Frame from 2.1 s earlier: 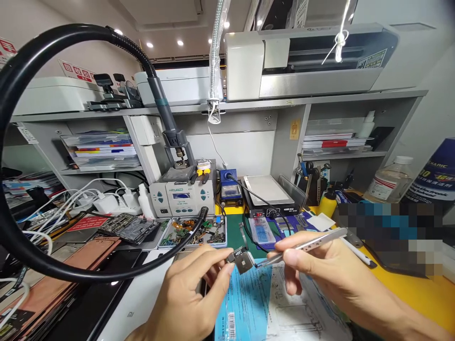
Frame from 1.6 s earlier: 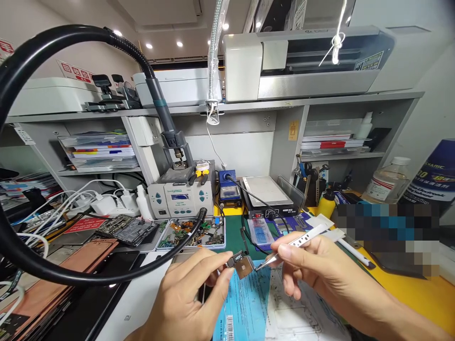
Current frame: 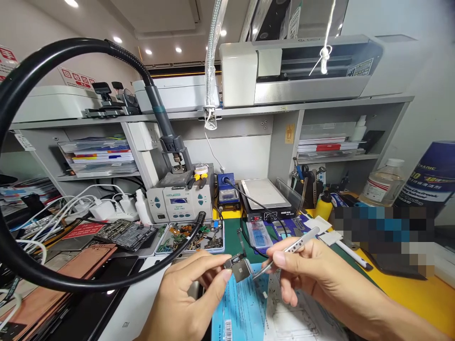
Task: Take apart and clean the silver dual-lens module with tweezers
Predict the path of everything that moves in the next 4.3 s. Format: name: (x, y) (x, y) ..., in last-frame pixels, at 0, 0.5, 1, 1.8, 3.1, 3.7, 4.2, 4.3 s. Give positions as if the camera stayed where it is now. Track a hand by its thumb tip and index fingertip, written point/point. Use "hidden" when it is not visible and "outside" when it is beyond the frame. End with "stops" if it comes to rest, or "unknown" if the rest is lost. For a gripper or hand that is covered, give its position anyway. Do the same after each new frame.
silver dual-lens module with flex cables: (240, 267) (247, 280) (248, 284) (248, 285) (232, 263) (246, 277) (247, 285) (248, 287)
perforated metal tweezers: (289, 251) (293, 246) (291, 247) (287, 250) (307, 249) (297, 279) (305, 323) (306, 328)
left hand: (229, 274)/(235, 264) (227, 285)/(239, 270) (226, 291)/(240, 276) (227, 290)/(241, 275) (229, 268)/(237, 278) (241, 289)/(248, 300) (248, 293)/(253, 302) (250, 297)/(253, 306)
right hand: (270, 252)/(268, 262) (274, 248)/(270, 256) (273, 247)/(268, 260) (271, 248)/(269, 263) (283, 248)/(270, 260) (253, 279)/(250, 284) (262, 290)/(253, 281) (263, 289)/(254, 285)

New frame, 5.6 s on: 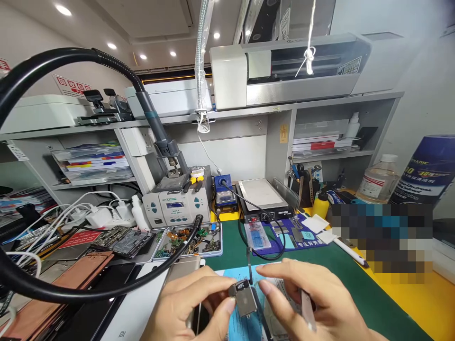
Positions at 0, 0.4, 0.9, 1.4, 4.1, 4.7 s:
silver dual-lens module with flex cables: (244, 297) (249, 304) (252, 307) (252, 309) (251, 310) (224, 265)
perforated metal tweezers: (309, 316) (288, 274) (284, 272) (286, 270) (280, 252) (290, 257)
left hand: (228, 301)/(243, 293) (227, 306)/(241, 292) (230, 310)/(244, 294) (229, 311)/(243, 297) (236, 311)/(248, 308) (219, 272)/(229, 282)
right hand: (267, 284)/(260, 276) (254, 285)/(271, 307) (258, 289)/(277, 305) (256, 290)/(279, 306) (261, 256)/(266, 280) (275, 254)/(271, 275)

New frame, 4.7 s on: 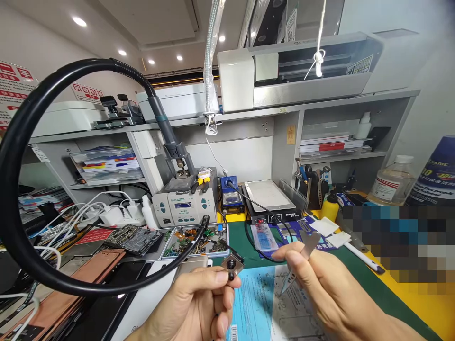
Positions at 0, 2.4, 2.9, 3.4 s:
silver dual-lens module with flex cables: (232, 265) (265, 318) stops
perforated metal tweezers: (300, 260) (307, 280) (301, 281) (316, 254)
right hand: (285, 256)/(280, 276) (274, 289)/(278, 301) (269, 291)/(293, 313) (307, 243)/(288, 257)

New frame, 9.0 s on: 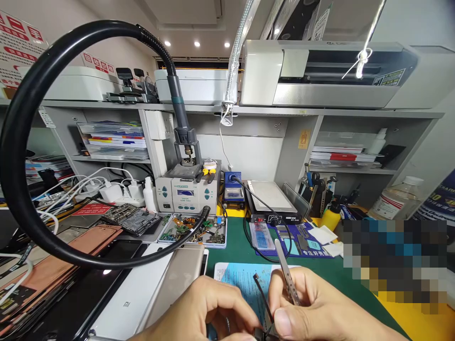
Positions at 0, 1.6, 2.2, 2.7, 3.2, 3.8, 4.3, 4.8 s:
silver dual-lens module with flex cables: (264, 334) outside outside outside outside (259, 339) outside outside
perforated metal tweezers: (289, 279) (288, 298) (300, 301) (307, 306) (314, 310) (293, 283) (288, 289) (287, 294)
left hand: outside/(261, 334) outside outside outside outside (233, 333)/(252, 324) (239, 339)/(258, 336) outside/(261, 339)
right hand: (280, 328)/(286, 329) outside/(287, 337) outside/(290, 338) unknown

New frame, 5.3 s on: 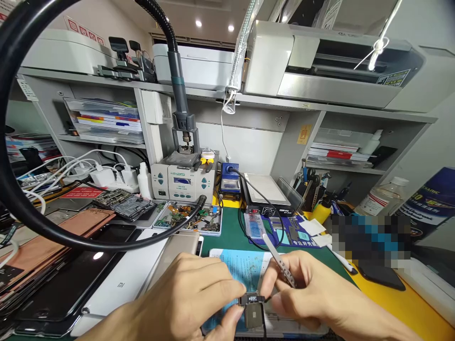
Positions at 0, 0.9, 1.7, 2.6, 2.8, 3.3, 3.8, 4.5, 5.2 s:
silver dual-lens module with flex cables: (253, 311) (253, 311) (253, 310) (257, 304) (258, 304) (258, 301) (259, 303) (261, 304) (258, 301)
perforated metal tweezers: (283, 268) (277, 268) (283, 267) (286, 262) (284, 261) (285, 260) (285, 259) (284, 259) (288, 260)
left hand: (232, 305)/(246, 302) (235, 304)/(249, 299) (234, 303)/(252, 298) (231, 298)/(250, 291) (232, 298)/(250, 292) (233, 295)/(251, 288) (234, 294)/(251, 290) (237, 295)/(254, 286) (233, 293)/(251, 285)
right hand: (280, 312)/(266, 300) (274, 312)/(282, 305) (275, 310)/(282, 307) (275, 298)/(286, 300) (275, 299)/(282, 296) (268, 290)/(283, 298) (271, 292)/(290, 299) (277, 302)/(289, 301) (269, 289)/(281, 292)

